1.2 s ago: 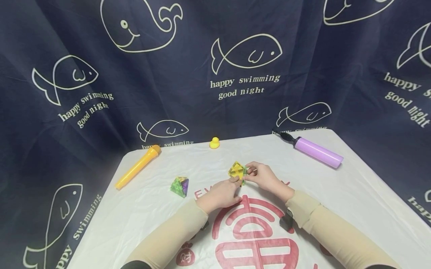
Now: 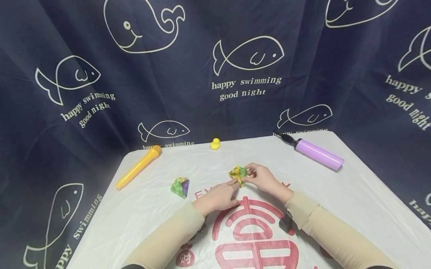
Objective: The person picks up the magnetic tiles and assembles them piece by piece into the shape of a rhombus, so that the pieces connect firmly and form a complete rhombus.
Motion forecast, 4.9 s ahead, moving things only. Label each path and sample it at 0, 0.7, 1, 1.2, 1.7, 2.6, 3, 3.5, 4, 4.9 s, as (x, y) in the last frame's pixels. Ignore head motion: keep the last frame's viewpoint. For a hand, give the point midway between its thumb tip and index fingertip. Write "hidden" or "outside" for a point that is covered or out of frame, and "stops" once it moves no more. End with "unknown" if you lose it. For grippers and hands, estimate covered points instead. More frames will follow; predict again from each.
green and purple magnetic tile pyramid: (181, 187) (181, 187) (181, 187) (181, 187) (184, 184) (215, 176) (224, 175) (226, 175) stops
left hand: (244, 194) (195, 220) (174, 201) (178, 188) (190, 187) (220, 177) (227, 176) (229, 176) stops

